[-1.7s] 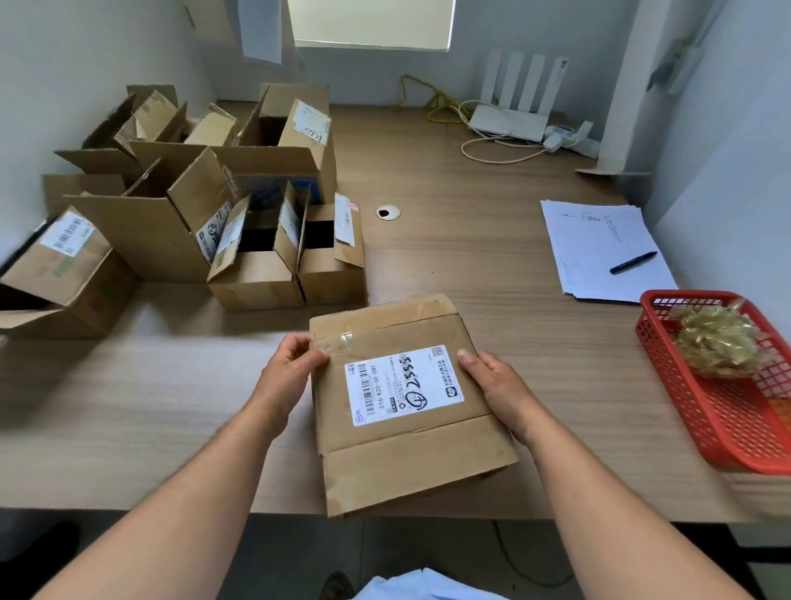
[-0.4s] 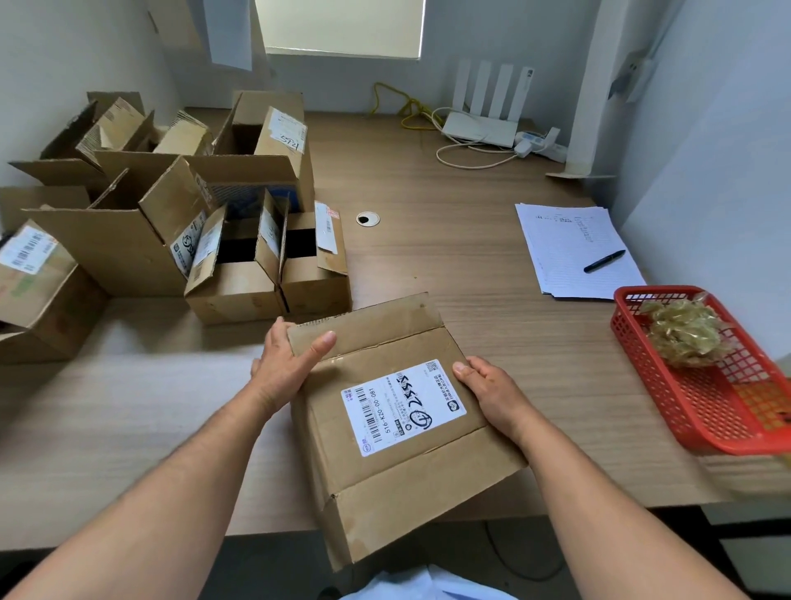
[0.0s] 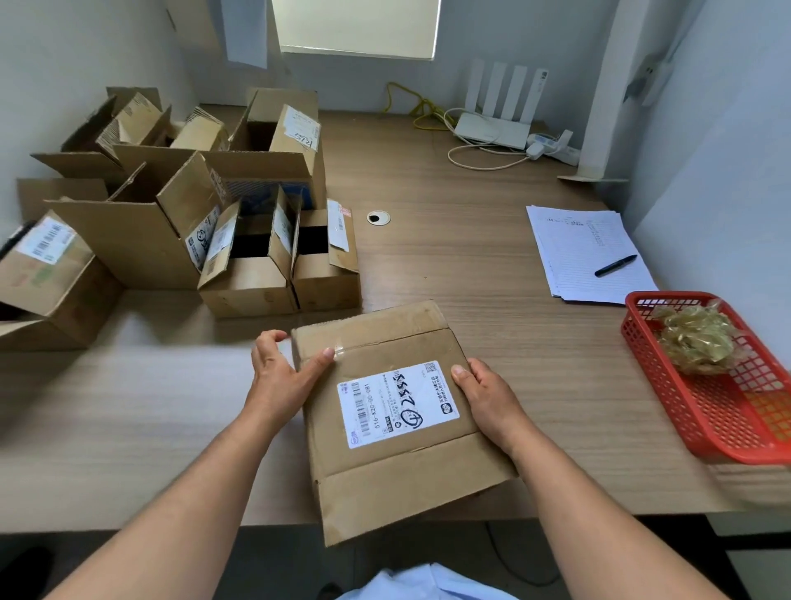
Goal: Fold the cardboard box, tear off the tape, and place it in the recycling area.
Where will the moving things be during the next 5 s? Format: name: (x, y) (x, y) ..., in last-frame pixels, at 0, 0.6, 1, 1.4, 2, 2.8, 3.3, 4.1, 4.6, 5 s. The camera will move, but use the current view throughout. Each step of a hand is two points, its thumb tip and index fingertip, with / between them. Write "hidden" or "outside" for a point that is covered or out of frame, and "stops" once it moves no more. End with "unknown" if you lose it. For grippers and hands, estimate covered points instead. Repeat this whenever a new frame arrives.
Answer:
cardboard box with label marked 2555: (398, 416) (354, 417) (330, 415) (324, 400) (330, 404) (329, 438) (331, 454) (347, 408) (346, 405) (366, 444)
left hand: (331, 350)/(286, 333) (292, 363)/(288, 361) (263, 367)/(264, 366) (376, 408)/(321, 351) (335, 453)/(350, 383) (351, 459)/(328, 394) (342, 483)/(321, 426) (351, 463)/(321, 409) (315, 436)/(259, 400) (323, 476)/(253, 451)
right hand: (453, 366)/(445, 368) (414, 373)/(433, 342) (381, 394)/(411, 348) (382, 381)/(416, 348) (405, 378)/(417, 349) (396, 380)/(393, 407) (417, 382)/(431, 372) (409, 424)/(452, 380) (409, 422)/(474, 412) (438, 465)/(493, 449)

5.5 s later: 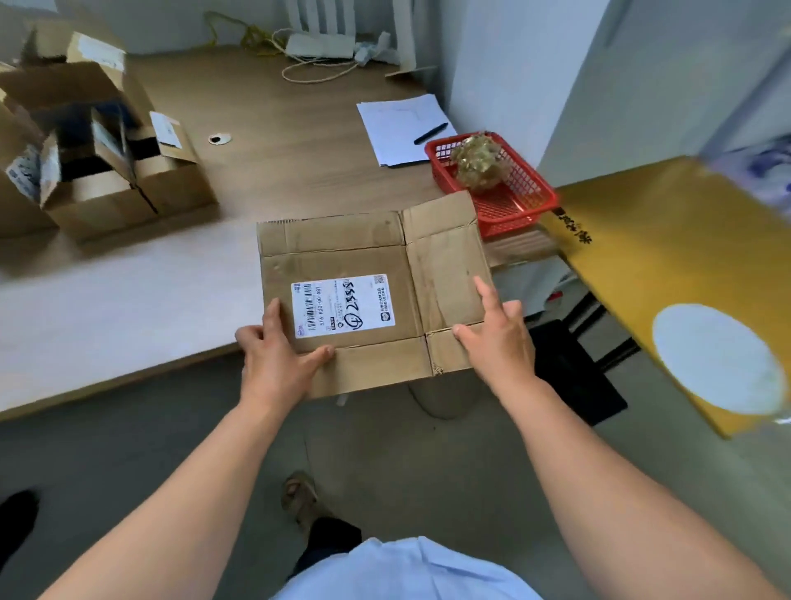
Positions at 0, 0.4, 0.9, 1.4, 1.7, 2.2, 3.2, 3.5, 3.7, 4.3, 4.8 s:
cardboard box with label marked 2555: (377, 297) (605, 331) outside outside outside (699, 245) (629, 272) (621, 273) (623, 267) (624, 247) (624, 247)
left hand: (333, 347)/(274, 300) (590, 391)/(543, 313) outside outside outside outside/(760, 236) (693, 263)/(665, 246) (696, 265)/(661, 250) (702, 259)/(666, 243) (722, 304)/(679, 289) (591, 433)/(537, 433)
right hand: (455, 322)/(481, 270) (764, 437)/outside outside outside outside outside (742, 243)/(708, 227) (725, 251)/(706, 229) (729, 246)/(711, 225) (725, 282)/(724, 277) (624, 365)/(610, 362)

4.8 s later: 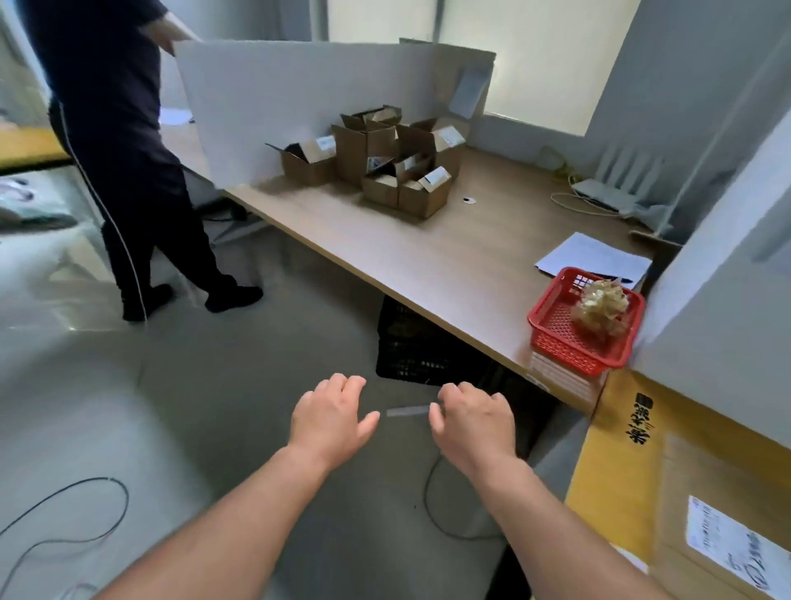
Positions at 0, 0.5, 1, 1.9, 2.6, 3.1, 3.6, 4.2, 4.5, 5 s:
small narrow cardboard box: (425, 192) (425, 192) (425, 192) (425, 192) (425, 192) (424, 191) (428, 199) (429, 213) stops
small open cardboard box with white labels: (388, 182) (388, 182) (388, 182) (388, 182) (388, 182) (388, 182) (393, 191) (392, 213) (386, 211) (361, 191)
left hand: (378, 403)/(360, 373) (293, 337)/(283, 327) (332, 236)/(324, 229) (373, 182)/(372, 175) (382, 175)/(385, 168) (378, 175)/(380, 166) (383, 176)/(387, 167) (393, 223)/(403, 204) (388, 222)/(399, 211) (353, 198)/(368, 193)
right hand: (437, 397)/(445, 405) (342, 322)/(352, 326) (365, 228)/(370, 232) (406, 186)/(412, 194) (420, 183)/(437, 181) (421, 180)/(435, 181) (441, 187)/(443, 188) (421, 226)/(429, 211) (405, 211)/(416, 212) (417, 218)/(427, 224)

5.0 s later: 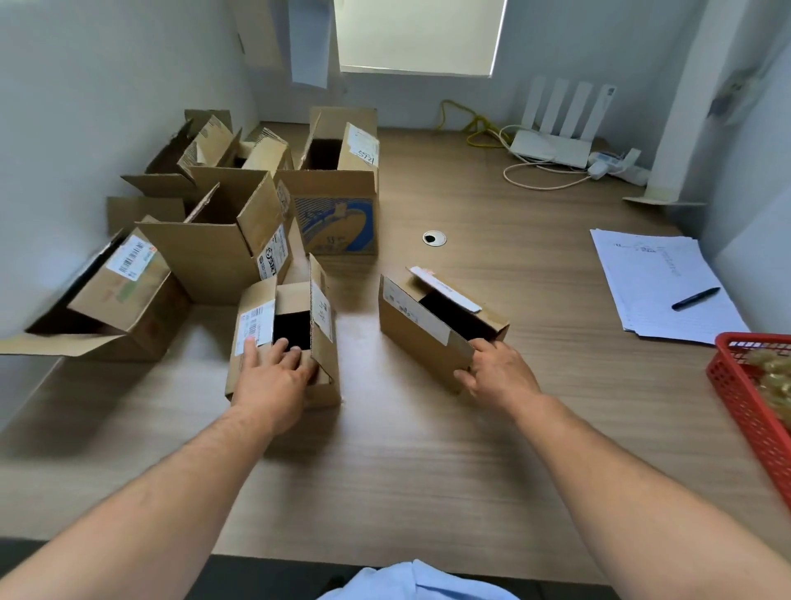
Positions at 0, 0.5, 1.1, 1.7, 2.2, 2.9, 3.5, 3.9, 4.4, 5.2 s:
small narrow cardboard box: (439, 328) (459, 352) (462, 374) (444, 381) (429, 383) (432, 393) (456, 395) (456, 394) (456, 398) (457, 391)
left hand: (299, 386)/(313, 347) (334, 287)/(338, 258) (414, 314)/(417, 349) (378, 323)/(385, 349) (353, 320)/(372, 339) (439, 352)/(442, 307) (481, 336)/(480, 304) (478, 336)/(482, 302) (477, 336)/(481, 304) (474, 324)/(470, 294)
right hand: (454, 365)/(463, 357) (537, 387)/(507, 360) (539, 322)/(526, 348) (528, 321)/(513, 360) (492, 354)/(501, 335) (475, 391)/(476, 384) (516, 341)/(485, 329) (509, 325)/(496, 327) (497, 323)/(499, 333) (527, 324)/(530, 304)

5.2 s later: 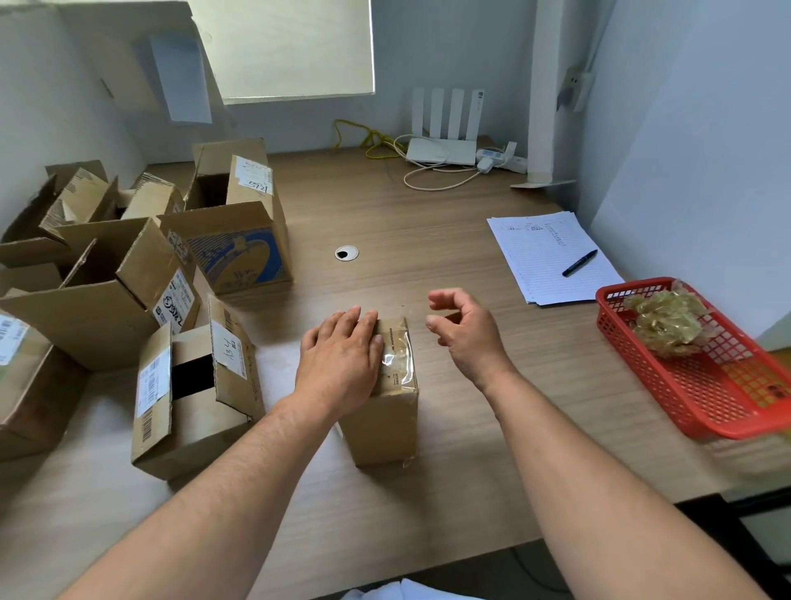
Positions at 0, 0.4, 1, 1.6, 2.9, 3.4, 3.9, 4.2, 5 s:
small narrow cardboard box: (381, 396) (379, 390) (380, 391) (370, 383) (384, 374) (386, 372) (380, 370) stops
left hand: (376, 329)/(370, 302) (370, 323)/(365, 296) (400, 348)/(375, 311) (396, 382)/(362, 299) (412, 347)/(366, 303) (413, 344)/(366, 303) (405, 343)/(365, 295) (405, 343)/(365, 296) (395, 349)/(364, 291)
right hand: (426, 318)/(425, 300) (421, 335)/(423, 337) (403, 342)/(404, 326) (422, 350)/(432, 342) (435, 334)/(439, 341) (434, 332)/(435, 339) (420, 338)/(431, 334) (433, 323)/(437, 328) (418, 311)/(421, 316)

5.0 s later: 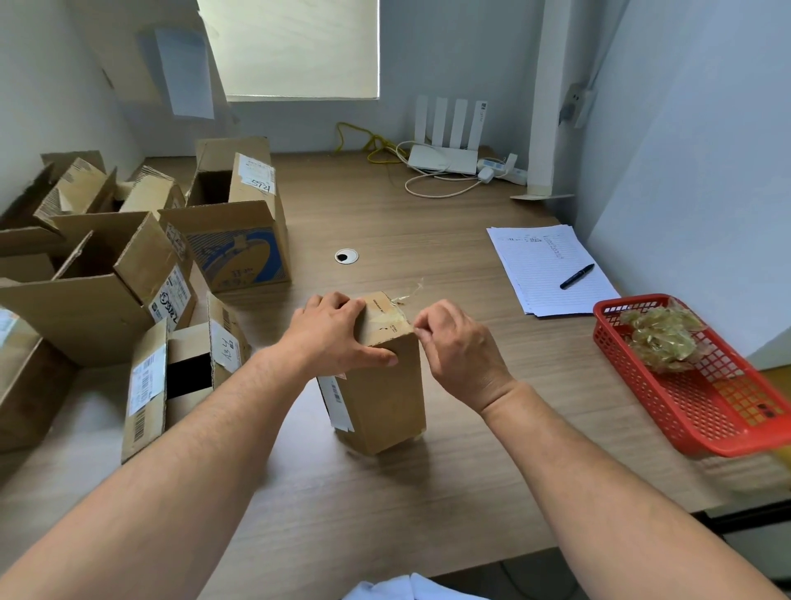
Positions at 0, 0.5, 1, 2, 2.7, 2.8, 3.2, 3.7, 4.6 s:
small narrow cardboard box: (377, 376) (374, 385) (373, 389) (388, 391) (391, 402) (392, 403) (393, 402) (394, 403) (388, 419)
left hand: (398, 356)/(367, 296) (398, 399)/(366, 310) (393, 400)/(366, 312) (377, 435)/(324, 357) (376, 447)/(330, 371) (377, 449)/(329, 369) (374, 450)/(332, 370) (376, 448)/(331, 368) (396, 451)/(358, 359)
right hand: (423, 318)/(425, 323) (426, 314)/(416, 317) (412, 328)/(417, 336) (367, 378)/(372, 370) (346, 373)/(341, 381) (356, 368)/(360, 361) (337, 402)/(346, 390) (356, 430)/(372, 411) (377, 402)/(399, 375)

